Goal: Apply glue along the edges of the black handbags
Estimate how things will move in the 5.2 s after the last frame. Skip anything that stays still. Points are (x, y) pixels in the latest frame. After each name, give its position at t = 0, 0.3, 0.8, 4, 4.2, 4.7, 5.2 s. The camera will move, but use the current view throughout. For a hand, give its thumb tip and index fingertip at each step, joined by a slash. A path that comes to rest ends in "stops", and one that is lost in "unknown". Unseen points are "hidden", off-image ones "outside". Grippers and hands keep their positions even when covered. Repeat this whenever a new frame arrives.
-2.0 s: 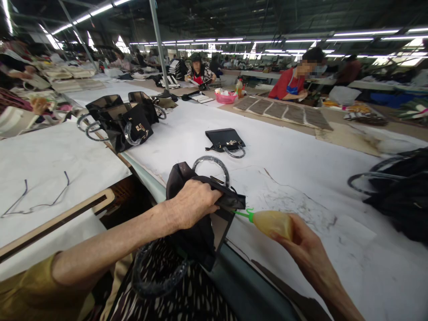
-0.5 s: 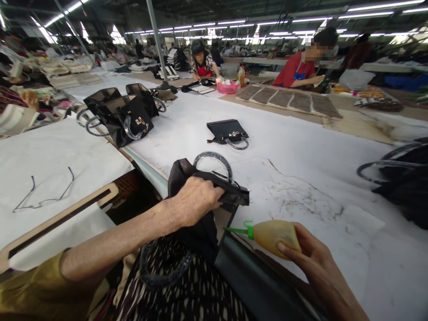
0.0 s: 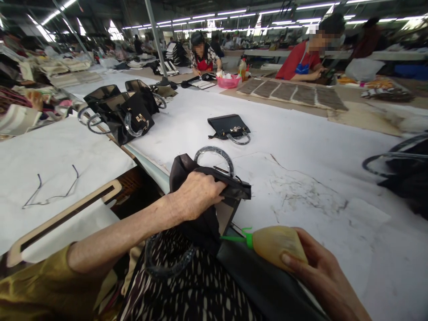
glue bottle with green nozzle: (277, 246) (279, 254) (285, 259) hidden (279, 237) (274, 215) (275, 215)
left hand: (220, 197)/(218, 189) (221, 196)/(219, 187) (222, 195)/(218, 186) (225, 192)/(219, 185) stops
right hand: (282, 250)/(282, 243) (284, 259)/(280, 249) (295, 260)/(285, 246) unknown

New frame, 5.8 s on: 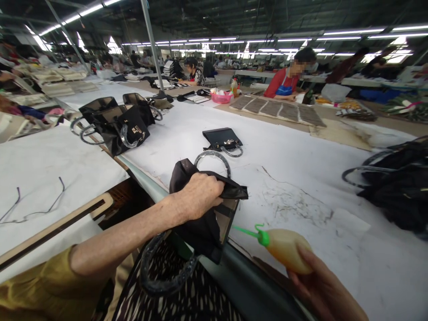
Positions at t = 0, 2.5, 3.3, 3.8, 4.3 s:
black handbag with wrapped handles: (201, 214) (232, 187) (213, 186) (222, 189) (222, 193)
glue bottle with green nozzle: (286, 249) (296, 122) (282, 128) (284, 130) (285, 131)
left hand: (221, 199)/(215, 194) (215, 205)/(226, 211) (209, 165)/(212, 173) (236, 167)/(233, 170) (241, 181)/(232, 172)
right hand: (298, 247)/(285, 240) (314, 117)/(281, 126) (299, 123)/(274, 128) (298, 126)/(279, 130) (298, 127)/(281, 130)

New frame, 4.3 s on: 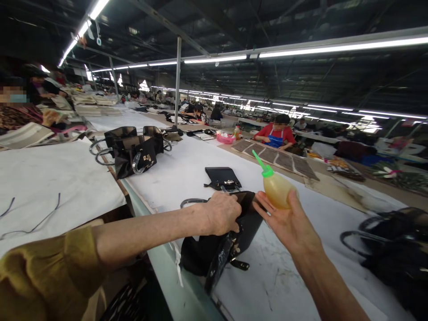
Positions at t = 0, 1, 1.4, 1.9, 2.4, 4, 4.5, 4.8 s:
black handbag with wrapped handles: (221, 239) (240, 250) (240, 251) (241, 251) (242, 250) (191, 260) (172, 283) (168, 284)
glue bottle with green nozzle: (278, 188) (294, 206) (294, 207) (296, 211) (298, 211) hidden (288, 245) (280, 243)
left hand: (239, 229)/(231, 218) (232, 216)/(232, 207) (231, 217)/(227, 208) (245, 222)/(231, 209) (239, 217)/(231, 208) (225, 215)/(214, 212) (214, 230)/(207, 226) (210, 237)/(200, 233)
right hand: (288, 188)/(275, 185) (309, 205)/(284, 201) (310, 206)/(284, 202) (310, 208)/(285, 204) (313, 208)/(287, 205) unknown

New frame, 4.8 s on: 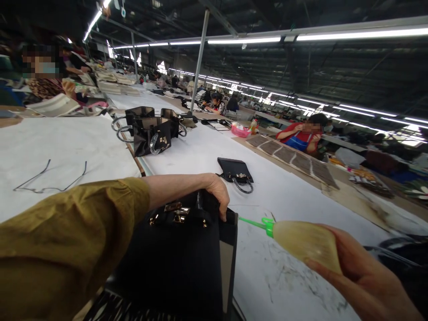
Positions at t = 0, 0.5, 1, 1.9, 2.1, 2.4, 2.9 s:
black handbag with wrapped handles: (182, 259) (177, 259) (179, 256) (181, 249) (183, 245) (185, 240) (189, 237)
glue bottle with green nozzle: (304, 245) (293, 243) (289, 248) (292, 251) (288, 249) (285, 254) (284, 253)
right hand: (308, 256)/(306, 229) (300, 258)/(297, 228) (297, 264)/(293, 234) (298, 264)/(295, 238) (295, 263)/(293, 238) (290, 265)/(288, 241) (289, 265)/(288, 240)

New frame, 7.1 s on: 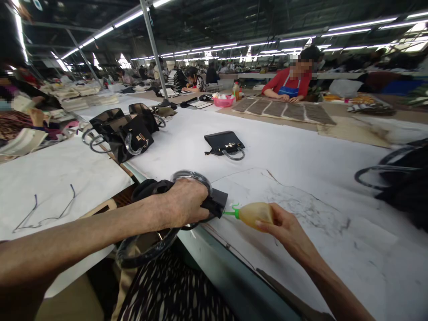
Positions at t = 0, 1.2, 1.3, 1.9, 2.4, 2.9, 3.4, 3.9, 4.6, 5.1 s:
glue bottle with green nozzle: (255, 215) (258, 212) (258, 212) (254, 213) (254, 216) (255, 221) (257, 228) (260, 234) (256, 234) (257, 239)
left hand: (204, 210)/(197, 207) (205, 210)/(198, 208) (205, 210)/(198, 208) (204, 210)/(197, 209) (205, 211)/(198, 209) (204, 212)/(198, 209) (203, 208)/(197, 207) (203, 208)/(198, 209) (207, 211)/(201, 209) (216, 206)/(201, 202)
right hand: (258, 220)/(262, 218) (261, 212)/(262, 213) (262, 211)/(262, 212) (255, 214)/(263, 219) (258, 215)/(258, 217) (261, 220)/(254, 216) (263, 225)/(254, 220) (266, 235)/(256, 222) (261, 234)/(259, 228) (263, 236)/(251, 229)

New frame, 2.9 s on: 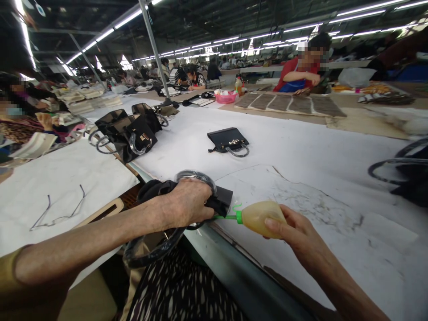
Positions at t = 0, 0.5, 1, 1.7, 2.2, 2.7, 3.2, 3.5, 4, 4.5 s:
black handbag with wrapped handles: (181, 210) (181, 208) (180, 208) (180, 210) (182, 207) (181, 209) (180, 211) (180, 208) (180, 202) (180, 198)
glue bottle with green nozzle: (261, 218) (264, 226) (268, 232) (263, 232) (265, 237) (262, 242) (261, 224) (258, 217) (253, 214) (261, 225)
left hand: (209, 210)/(203, 208) (208, 206)/(201, 205) (208, 206)/(203, 207) (212, 209)/(206, 208) (221, 204)/(206, 200) (220, 206)/(209, 202) (215, 208)/(210, 205) (210, 204)/(204, 205) (208, 196)/(203, 200) (208, 190)/(204, 193)
right hand: (268, 218)/(261, 214) (270, 224)/(260, 218) (273, 233)/(262, 220) (268, 233)/(266, 227) (270, 234)/(257, 227) (267, 245)/(260, 234) (263, 230)/(271, 231) (259, 224)/(269, 226) (263, 222)/(257, 206) (262, 231)/(265, 223)

